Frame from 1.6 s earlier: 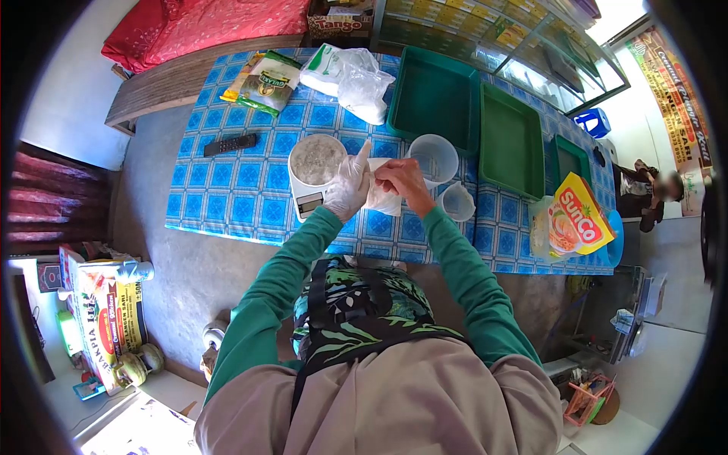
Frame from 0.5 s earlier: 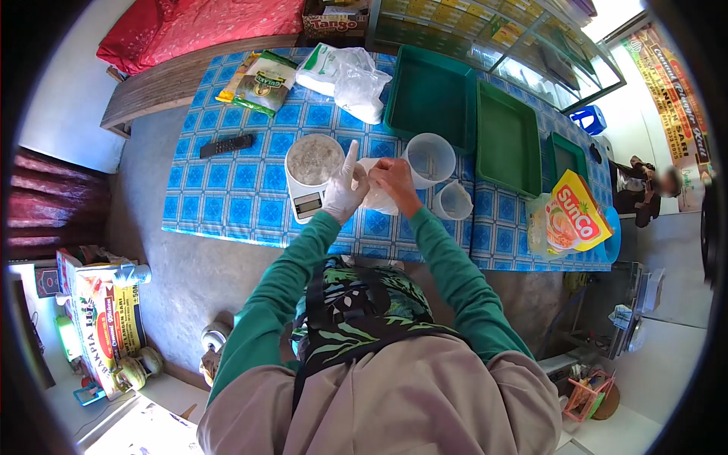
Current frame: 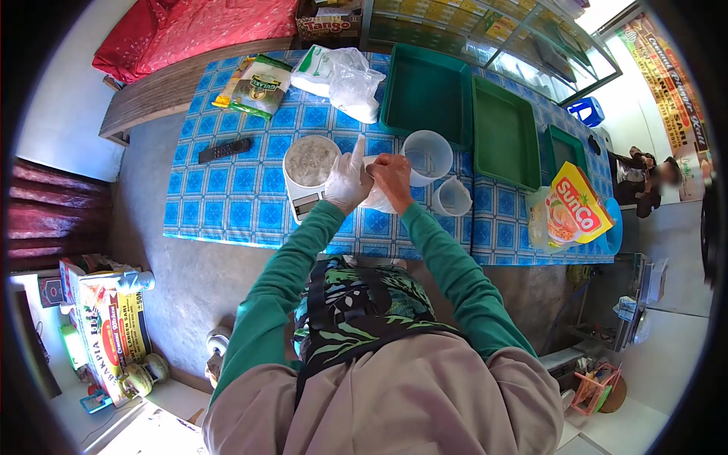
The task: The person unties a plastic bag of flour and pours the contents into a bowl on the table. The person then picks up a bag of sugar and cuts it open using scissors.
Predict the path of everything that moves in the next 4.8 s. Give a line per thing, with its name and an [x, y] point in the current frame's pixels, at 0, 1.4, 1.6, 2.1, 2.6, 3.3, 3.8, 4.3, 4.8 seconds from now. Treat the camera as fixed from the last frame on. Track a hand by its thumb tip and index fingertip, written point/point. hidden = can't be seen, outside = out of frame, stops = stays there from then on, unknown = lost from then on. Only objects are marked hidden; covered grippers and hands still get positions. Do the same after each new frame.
left hand: [363, 172]/[362, 136] [363, 179]/[361, 177] [362, 175]/[360, 173] [363, 175]/[360, 172] [360, 174]/[360, 170] [358, 180]/[355, 182] [361, 171]/[359, 173] [355, 177]/[376, 163] [378, 180]/[383, 170]
right hand: [371, 166]/[372, 170] [372, 175]/[374, 174] [368, 172]/[369, 169] [375, 171]/[376, 172] [369, 165]/[373, 158] [366, 169]/[369, 164] [372, 166]/[368, 163] [369, 184]/[371, 179] [388, 190]/[395, 189]

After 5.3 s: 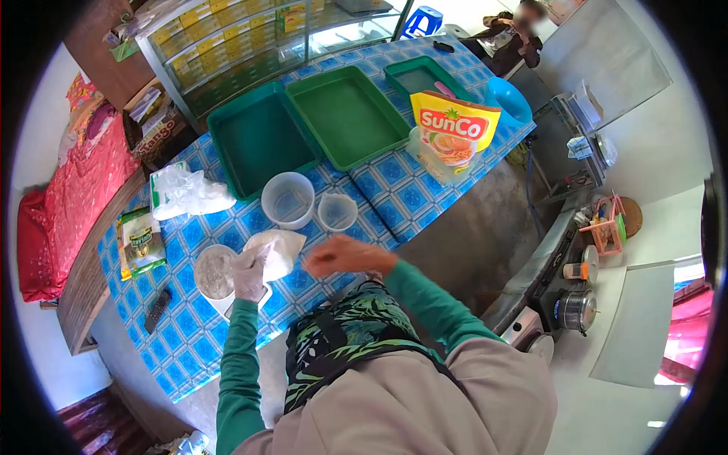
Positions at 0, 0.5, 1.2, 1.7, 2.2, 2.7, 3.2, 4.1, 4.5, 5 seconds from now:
knotted clear plastic bag of flour: [275, 253] [272, 245] [258, 279] [171, 323] [161, 345] [186, 352] [272, 295] [269, 274] [275, 274] [278, 283]
blue plastic bowl: [508, 102] [508, 102] [533, 96] [451, 199] [300, 280] [263, 254] [235, 251] stops
left hand: [266, 255]/[265, 248] [231, 229]/[233, 228] [181, 313]/[195, 297] [107, 339]/[119, 320] [109, 348]/[122, 337] [131, 342]/[152, 337] [227, 229]/[244, 225] [245, 264]/[257, 257] [260, 263]/[271, 259] [260, 261]/[276, 262]
right hand: [315, 273]/[312, 268] [515, 130]/[519, 122] [529, 126]/[534, 126] [525, 216]/[516, 195] [352, 290]/[345, 275] [305, 271]/[310, 263] [314, 296]/[285, 284] [282, 268]/[280, 270] [284, 260]/[282, 269] [285, 265]/[287, 278]

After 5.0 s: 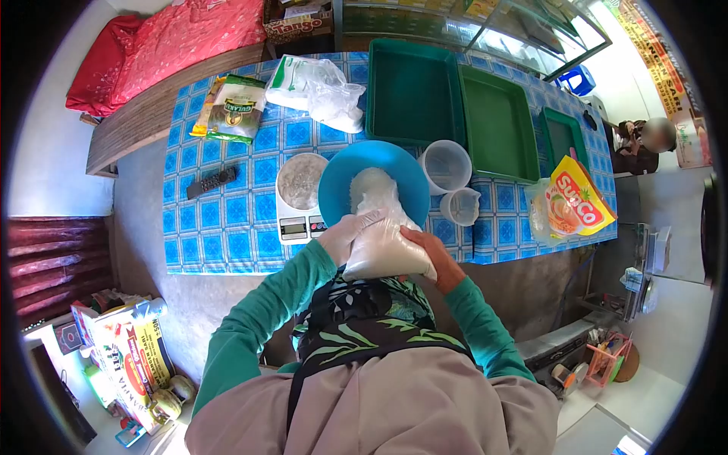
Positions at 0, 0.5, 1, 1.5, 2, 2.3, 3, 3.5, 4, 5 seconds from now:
knotted clear plastic bag of flour: [384, 239] [391, 252] [399, 251] [390, 232] [368, 235] [379, 231] [386, 236] [381, 241] [394, 208] [382, 181]
left hand: [384, 210]/[392, 219] [378, 216]/[397, 225] [393, 234]/[402, 233] [383, 223]/[394, 220] [367, 209]/[374, 201] [377, 183]/[387, 185] [371, 206]/[373, 200] [369, 206]/[383, 203] [364, 198]/[380, 174] [332, 165]/[342, 144]
right hand: [405, 229]/[391, 238] [407, 249]/[398, 245] [416, 267]/[406, 252] [395, 265]/[395, 246] [380, 248]/[381, 228] [399, 240]/[397, 223] [414, 243]/[407, 226] [401, 258]/[398, 236] [411, 229]/[415, 208] [444, 182]/[446, 175]

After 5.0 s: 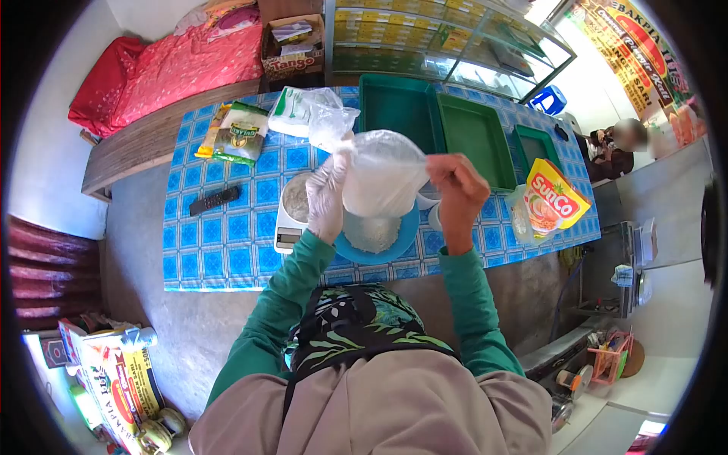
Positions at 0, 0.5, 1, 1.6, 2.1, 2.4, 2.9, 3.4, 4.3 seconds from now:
knotted clear plastic bag of flour: [381, 176] [225, 197] [214, 235] stops
loose open plastic bag of white powder: [331, 123] [331, 123] [331, 123] [331, 123] [324, 123] [305, 110] [364, 226] [362, 210] [373, 191]
left hand: [343, 156]/[349, 144] [178, 180]/[194, 170] [175, 220]/[186, 216] [171, 252]/[167, 239] [173, 232]/[160, 211] [261, 222]/[236, 177] [343, 217]/[364, 223] [332, 180]/[357, 194] [340, 163]/[336, 169]
right hand: [432, 166]/[432, 159] [255, 177]/[251, 173] [301, 259]/[297, 260] [317, 247]/[316, 242] [332, 123]/[337, 105] [319, 94]/[319, 94] [382, 171]/[378, 173] [400, 204]/[398, 195] [423, 181]/[422, 165]

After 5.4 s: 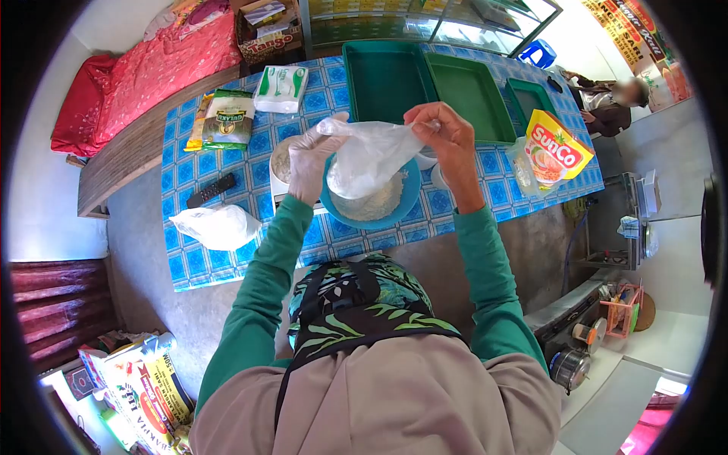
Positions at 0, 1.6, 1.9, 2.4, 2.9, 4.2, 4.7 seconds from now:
loose open plastic bag of white powder: [370, 156] [354, 124] [378, 136] [381, 153] [394, 159] [394, 168] [381, 144]
left hand: [346, 135]/[346, 120] [356, 145]/[376, 143] [379, 150]/[400, 145] [361, 160]/[360, 148] [355, 172]/[372, 168] [386, 169]/[381, 169] [375, 160]/[380, 154]
right hand: [414, 127]/[417, 124] [370, 149]/[366, 140] [378, 148]/[375, 147] [408, 144]/[397, 153] [403, 147]/[400, 143] [384, 175]/[389, 164] [396, 161]/[394, 159]

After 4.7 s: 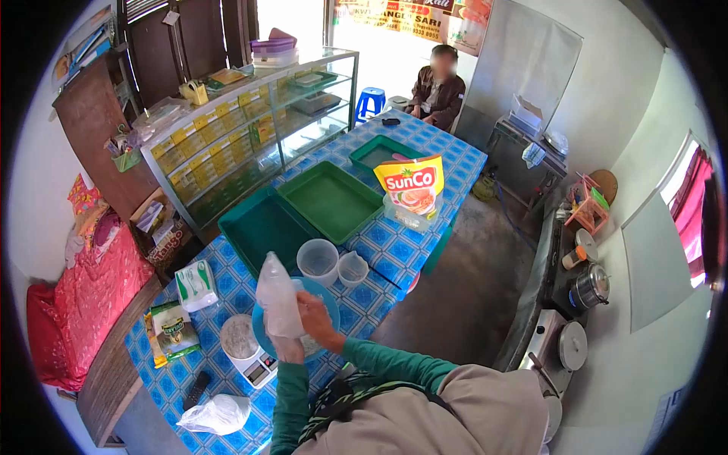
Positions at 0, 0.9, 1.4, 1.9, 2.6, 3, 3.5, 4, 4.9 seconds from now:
loose open plastic bag of white powder: [278, 296] [294, 299] [276, 301] [292, 296] [314, 309] [334, 340] [318, 306] [304, 322] [323, 322]
left hand: [281, 309]/[282, 302] [278, 315]/[282, 303] [283, 313]/[271, 303] [268, 326]/[288, 320] [292, 313]/[312, 309] [300, 318]/[316, 313] [296, 312]/[322, 309] [289, 311]/[306, 304] [281, 310]/[301, 302]
right hand: [295, 299]/[294, 298] [295, 298]/[291, 297] [286, 303]/[280, 299] [303, 279]/[287, 283] [320, 321]/[312, 319] [351, 346]/[341, 343] [357, 320]/[345, 315] [359, 314]/[348, 304] [368, 337]/[352, 336]

